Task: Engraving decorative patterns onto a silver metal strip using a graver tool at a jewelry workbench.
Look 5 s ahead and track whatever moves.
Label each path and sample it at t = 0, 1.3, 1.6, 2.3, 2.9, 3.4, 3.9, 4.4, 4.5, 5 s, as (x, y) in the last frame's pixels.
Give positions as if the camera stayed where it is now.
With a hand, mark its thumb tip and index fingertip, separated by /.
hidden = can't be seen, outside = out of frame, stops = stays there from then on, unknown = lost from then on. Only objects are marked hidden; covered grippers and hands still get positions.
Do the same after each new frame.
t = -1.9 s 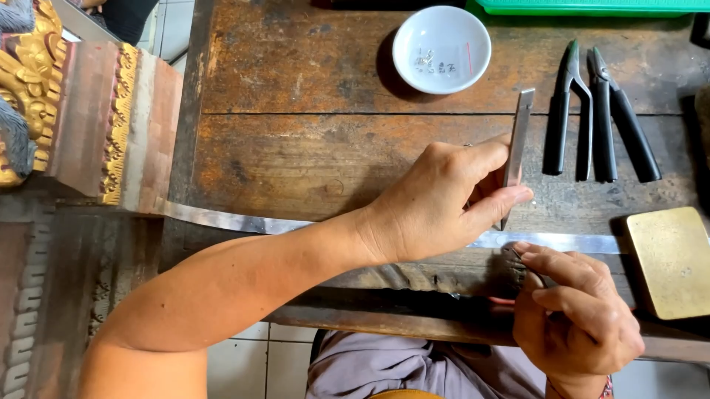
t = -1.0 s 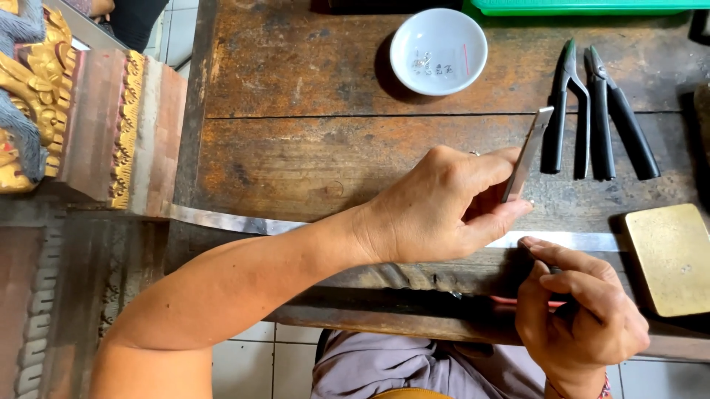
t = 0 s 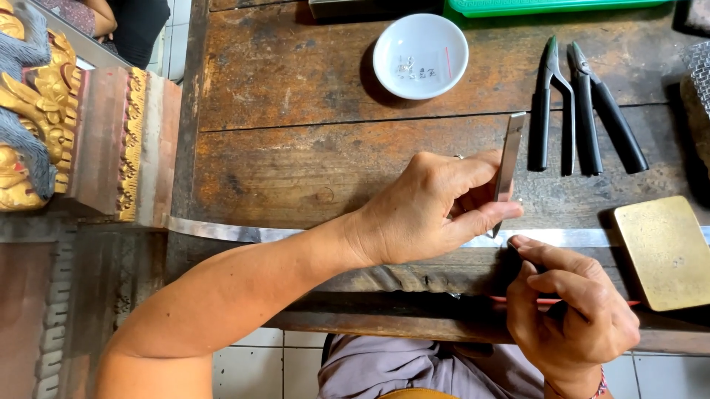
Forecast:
flat steel tweezers: (506, 173) (503, 170) (506, 171) (506, 172) (505, 173) (530, 189) (522, 185) (527, 169) stops
thin pointed graver: (540, 269) (533, 269) (533, 270) (534, 268) (531, 266) (531, 267) (522, 268) (542, 266) (537, 264) (523, 263)
left hand: (519, 211)/(499, 200) (514, 211)/(491, 196) (518, 212)/(496, 197) (520, 211)/(500, 196) (518, 211)/(500, 197) (530, 226)/(508, 209) (526, 228)/(511, 215) (533, 213)/(516, 196) (532, 209)/(512, 194) (526, 208)/(514, 185)
right hand: (522, 254)/(546, 272) (519, 260)/(542, 275) (518, 253)/(539, 271) (519, 255)/(541, 270) (518, 250)/(536, 268) (516, 256)/(536, 270) (513, 256)/(530, 266) (533, 267)/(567, 264) (521, 263)/(551, 265) (508, 261)/(532, 265)

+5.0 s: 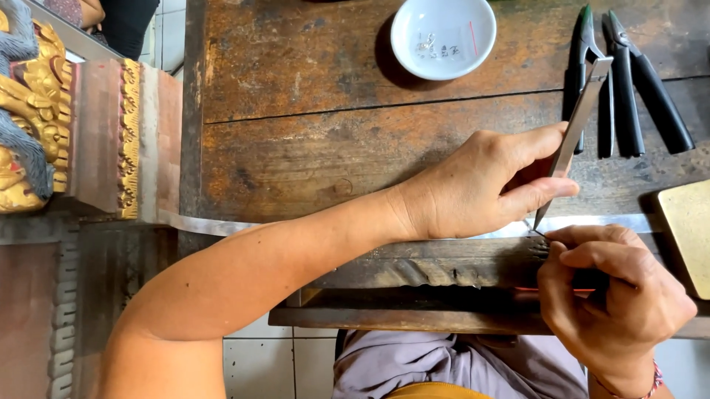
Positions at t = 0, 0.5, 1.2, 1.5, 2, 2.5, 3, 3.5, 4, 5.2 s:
flat steel tweezers: (569, 143) (564, 141) (581, 156) (583, 164) (584, 164) (603, 166) (616, 230) (613, 245) (610, 236) (563, 151)
thin pointed graver: (568, 248) (564, 250) (557, 248) (555, 247) (554, 251) (567, 252) hidden hidden hidden (603, 260)
left hand: (574, 189)/(559, 164) (570, 186)/(550, 174) (580, 196)/(588, 136) (579, 197)/(589, 143) (578, 199)/(590, 144) (586, 208)/(597, 166) (597, 245)/(619, 218) (591, 250)/(609, 236) (595, 243)/(617, 228) (573, 203)/(565, 192)
right hand: (550, 246)/(580, 250) (545, 253)/(574, 255) (548, 249)/(571, 262) (548, 248)/(568, 260) (546, 251)/(568, 262) (555, 251)/(584, 257) (584, 238)/(610, 230) (576, 239)/(601, 221) (574, 237)/(604, 224) (590, 261)/(626, 272)

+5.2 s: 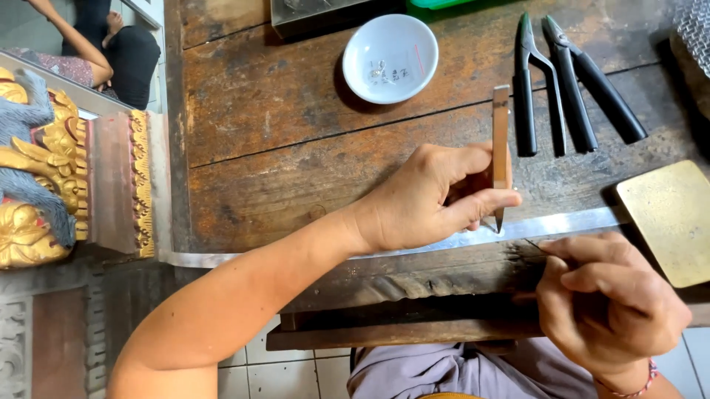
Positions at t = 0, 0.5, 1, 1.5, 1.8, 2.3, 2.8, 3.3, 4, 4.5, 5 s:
flat steel tweezers: (500, 157) (494, 158) (488, 160) (493, 163) (489, 160) (485, 157) (494, 168) (491, 164) (491, 162) (491, 161) (496, 171)
thin pointed graver: (558, 257) (509, 277) (510, 272) (518, 268) (524, 262) (535, 259) (536, 259) (533, 252) (536, 254) (536, 261) (528, 263)
left hand: (516, 206)/(509, 195) (508, 202)/(494, 200) (506, 200)/(485, 201) (507, 208)/(494, 202) (506, 205)/(492, 202) (504, 197)/(489, 195) (510, 210)/(504, 207) (510, 205)/(496, 204) (508, 202)/(497, 199) (509, 203)/(498, 198) (512, 212)/(499, 207)
right hand: (547, 259)/(579, 268) (497, 274)/(516, 283) (509, 262)/(521, 277) (513, 259)/(529, 270) (512, 255)/(527, 269) (528, 254)/(544, 268) (526, 255)/(543, 266) (529, 250)/(540, 256) (530, 251)/(550, 261) (526, 255)/(547, 269) (519, 257)/(539, 269)

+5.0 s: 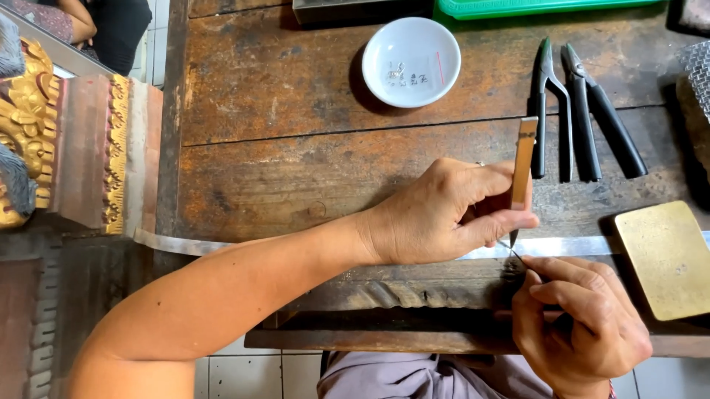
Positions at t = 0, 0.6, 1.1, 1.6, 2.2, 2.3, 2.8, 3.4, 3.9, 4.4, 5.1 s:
flat steel tweezers: (520, 181) (541, 176) (547, 174) (553, 195) (555, 207) (556, 207) (549, 233) (565, 273) (564, 264) (564, 257) (560, 246)
left hand: (534, 223)/(518, 217) (541, 219)/(528, 197) (538, 222)/(533, 197) (538, 232)/(557, 187) (539, 240)/(561, 200) (538, 240)/(563, 201) (542, 256)/(567, 221) (546, 276)/(570, 269) (552, 274)/(569, 262) (556, 267)/(570, 253) (554, 264)/(560, 245)
right hand: (527, 268)/(548, 281) (518, 269)/(537, 282) (516, 270)/(542, 277) (517, 272)/(538, 285) (520, 275)/(542, 282) (522, 276)/(546, 285) (554, 260)/(578, 262) (546, 254)/(576, 236) (546, 252)/(576, 236) (551, 249)/(579, 241) (540, 259)/(572, 265)

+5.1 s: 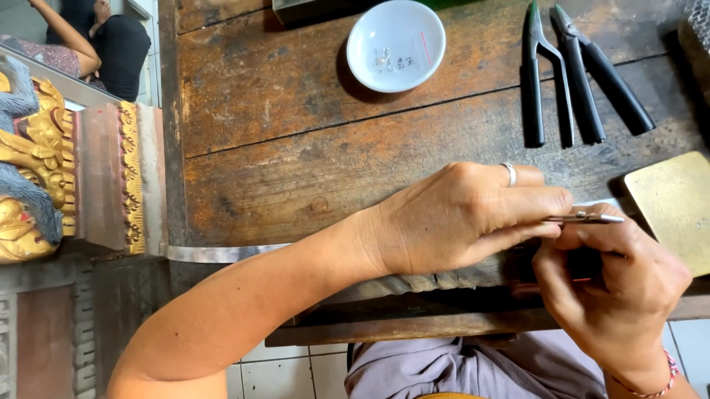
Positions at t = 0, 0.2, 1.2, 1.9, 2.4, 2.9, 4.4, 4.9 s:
flat steel tweezers: (557, 218) (552, 213) (523, 153) (522, 152) (520, 151) (516, 148) (516, 150) (550, 325)
thin pointed graver: hidden hidden (556, 248) (538, 247) (594, 250) (537, 214) (619, 172) (625, 168)
left hand: (552, 238)/(557, 217) (554, 236)/(556, 208) (538, 198)/(525, 189) (536, 197)/(518, 191) (534, 197)/(521, 189) (540, 194)/(532, 189) (542, 189)/(532, 184) (606, 311)/(572, 282)
right hand: (542, 235)/(575, 237) (541, 236)/(570, 238) (548, 245)/(582, 250) (530, 242)/(554, 245) (584, 253)/(616, 270) (546, 242)/(525, 213) (615, 213)/(593, 164) (624, 212)/(607, 149)

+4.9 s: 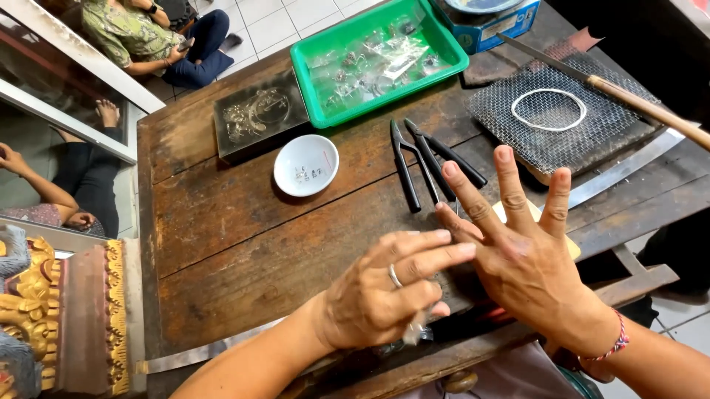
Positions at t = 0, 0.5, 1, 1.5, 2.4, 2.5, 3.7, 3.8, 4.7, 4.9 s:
flat steel tweezers: (415, 326) (455, 360) (353, 219) (338, 199) (376, 212) stops
thin pointed graver: (457, 207) (458, 211) (445, 240) (430, 274) (477, 274) (454, 261) (439, 262) stops
left hand: (446, 305)/(422, 291) (461, 323)/(448, 313) (389, 234)/(389, 233) (360, 206)/(364, 204) (397, 233)/(386, 235) (397, 231)/(385, 232) (390, 230)/(378, 234) (391, 230)/(378, 234) stops
right hand: (468, 237)/(443, 197) (459, 239)/(444, 201) (473, 229)/(443, 203) (432, 271)/(401, 254) (460, 256)/(452, 250) (456, 262)/(457, 254) (440, 264)/(450, 261) (439, 264)/(448, 261) (437, 269)/(446, 266) (437, 269)/(448, 268)

